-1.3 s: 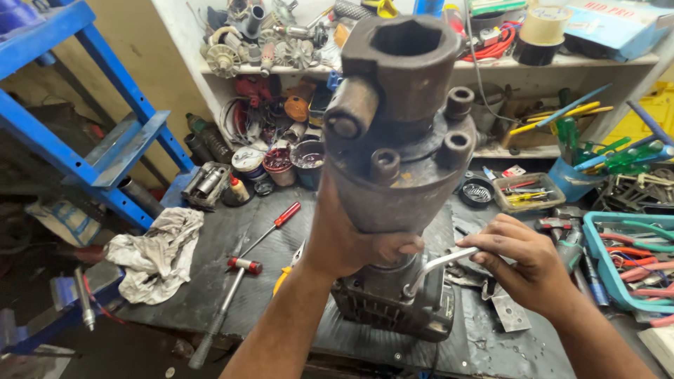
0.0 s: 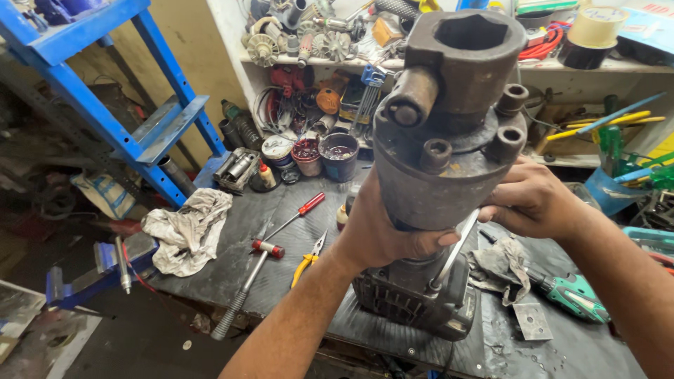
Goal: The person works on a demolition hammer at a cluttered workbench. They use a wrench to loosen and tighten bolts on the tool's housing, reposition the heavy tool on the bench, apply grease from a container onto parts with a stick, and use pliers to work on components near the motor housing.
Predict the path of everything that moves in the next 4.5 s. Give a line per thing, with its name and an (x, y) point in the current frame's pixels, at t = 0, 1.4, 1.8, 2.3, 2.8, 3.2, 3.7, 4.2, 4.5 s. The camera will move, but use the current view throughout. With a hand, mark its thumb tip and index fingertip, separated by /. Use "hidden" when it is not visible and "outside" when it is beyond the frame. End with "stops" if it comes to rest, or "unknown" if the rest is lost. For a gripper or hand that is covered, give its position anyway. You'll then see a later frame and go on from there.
grey demolition hammer: (434, 184) (432, 180) (429, 190) (418, 197) (416, 207) (408, 212) (414, 221) (417, 215) (418, 212)
long silver hex key: (458, 244) (497, 275) (516, 293) outside (336, 305) (319, 289) (334, 297) (330, 297) (393, 363)
left hand: (450, 244)/(426, 156) (449, 231)/(430, 141) (449, 235)/(429, 148) (443, 240)/(417, 146) (444, 250)/(417, 150) (433, 266)/(409, 165) (434, 282)/(417, 180) (420, 272)/(429, 176) (420, 271)/(429, 172)
right hand: (481, 220)/(476, 203) (523, 268)/(525, 252) (540, 304)/(555, 294) outside (200, 330)/(222, 297) (243, 339)/(246, 328) (391, 313)/(368, 324) (367, 293)/(348, 296) outside/(395, 349)

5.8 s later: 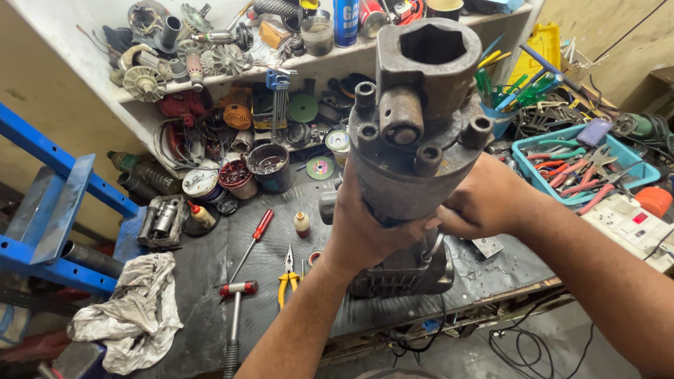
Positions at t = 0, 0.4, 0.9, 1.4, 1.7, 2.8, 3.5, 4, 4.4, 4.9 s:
grey demolition hammer: (411, 174) (410, 170) (409, 167) (399, 170) (394, 156) (389, 145) (391, 145) (345, 197) (281, 248) (258, 282)
long silver hex key: (436, 242) (435, 240) (438, 244) (511, 228) (505, 241) (322, 269) (506, 315) (456, 261) (415, 288) (405, 292)
left hand: (435, 225)/(384, 147) (435, 219)/(385, 144) (439, 221)/(385, 142) (444, 215)/(392, 139) (438, 188)/(385, 125) (433, 172)/(379, 114) (418, 173)/(393, 140) (362, 143)/(301, 130) (240, 212)/(199, 215) (205, 275)/(204, 278)
right hand: (438, 214)/(421, 199) (446, 210)/(446, 204) (456, 216)/(474, 228) (560, 195)/(573, 207) (582, 242)/(568, 258) (371, 261)/(345, 243) (434, 296)/(457, 279) (439, 288)/(436, 261) (411, 313)/(409, 273) (407, 303)/(402, 281)

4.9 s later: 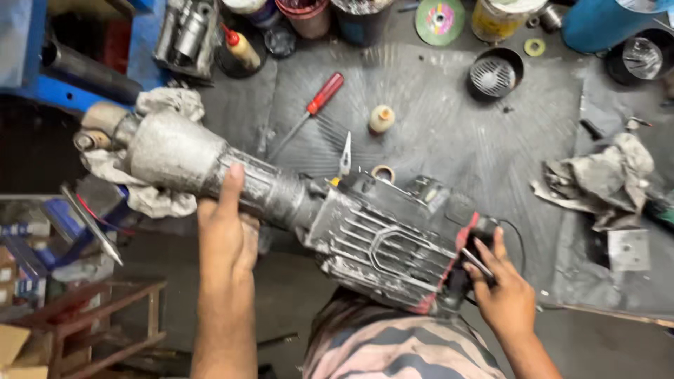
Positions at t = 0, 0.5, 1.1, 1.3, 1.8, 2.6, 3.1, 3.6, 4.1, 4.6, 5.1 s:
grey demolition hammer: (300, 208) (279, 216) (301, 213) (293, 223) (325, 209) (364, 236) (333, 245) (347, 230) (358, 230) (362, 231) (357, 226)
long silver hex key: (477, 263) (514, 264) (534, 246) (502, 246) (525, 197) (564, 270) (275, 221) (360, 115) (354, 104) (359, 119) (308, 249)
left hand: (233, 172)/(233, 164) (174, 228)/(119, 215) (245, 223)/(200, 207) (222, 217)/(115, 216) (231, 193)/(243, 166) (365, 298)/(349, 260) (273, 180)/(315, 136) (388, 46)/(418, 26) (393, 28)/(412, 14) (383, 42)/(393, 56) (323, 302)/(305, 295)
right hand: (469, 268)/(477, 241) (488, 272)/(500, 261) (493, 253)/(503, 264) (456, 263)/(495, 263) (488, 224)/(527, 221) (542, 272)/(552, 267) (363, 296)/(385, 248) (387, 298)/(404, 209) stops

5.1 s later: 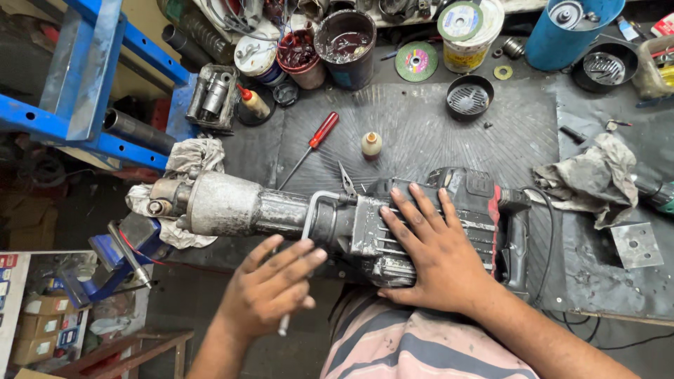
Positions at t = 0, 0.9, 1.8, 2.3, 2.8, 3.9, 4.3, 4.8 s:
long silver hex key: (302, 247) (315, 124) (322, 142) (329, 124) (304, 244) (326, 133) (327, 133) (321, 130)
left hand: (316, 294)/(301, 290) (319, 98)/(332, 68) (326, 98)/(336, 100) (348, 93)/(350, 98) (303, 286)/(311, 276) (342, 99)/(348, 77) (340, 94)/(350, 78) (332, 99)/(339, 110)

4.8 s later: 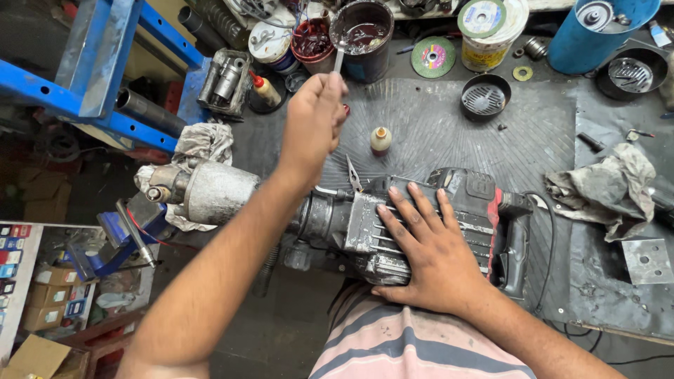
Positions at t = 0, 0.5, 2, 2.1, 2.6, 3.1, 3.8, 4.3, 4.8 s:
grey demolition hammer: (339, 221) (340, 219) (342, 215) (346, 213) (341, 215) (368, 209) (355, 212) (315, 222) (320, 236)
long silver hex key: (326, 121) (300, 232) (324, 107) (321, 133) (303, 237) (301, 221) (112, 283) (152, 307) (224, 189)
left hand: (339, 90)/(347, 102) (297, 277)/(300, 269) (336, 81)/(352, 78) (326, 115)/(342, 119) (313, 272)/(311, 262) (311, 279)/(308, 270) (90, 235)/(116, 224) (150, 277)/(179, 281) (194, 81)/(223, 96)
right hand: (377, 293)/(382, 206) (376, 293)/(380, 206) (382, 228)/(419, 179) (386, 228)/(422, 180) (398, 234)/(429, 188) (419, 224)/(440, 185) (443, 215)/(452, 204) (409, 213)/(418, 197) (395, 218)/(410, 201)

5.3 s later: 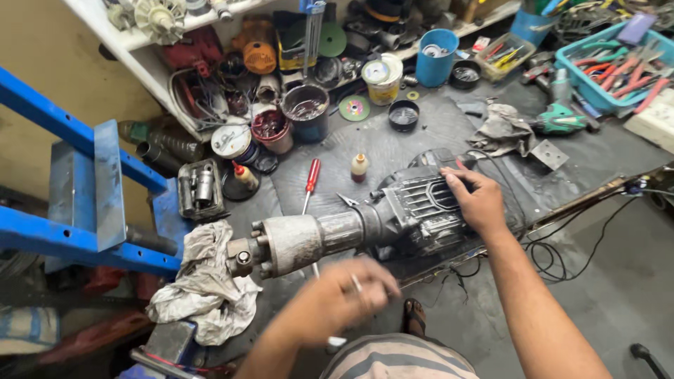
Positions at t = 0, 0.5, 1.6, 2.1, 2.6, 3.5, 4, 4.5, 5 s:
grey demolition hammer: (369, 224) (377, 219) (377, 219) (377, 219) (377, 219) (377, 219) (378, 220) (386, 219) (386, 219)
long silver hex key: (348, 305) (278, 354) outside outside outside outside outside (152, 347) (290, 276)
steel socket extension bar: (163, 365) (163, 365) (151, 367) outside outside (164, 378) outside stops
left hand: (375, 292)/(380, 287) (272, 318)/(293, 307) (184, 368)/(195, 369) outside outside (202, 362)/(210, 369) (123, 355)/(186, 319) (160, 295)/(223, 292) (261, 191)/(287, 214)
right hand: (444, 168)/(440, 162) (550, 202)/(532, 143) (433, 285)/(448, 267) (412, 305)/(422, 279) (412, 308)/(423, 282) (389, 291)/(391, 260) (359, 238)/(369, 186) (367, 233)/(384, 190) (341, 329)/(329, 292)

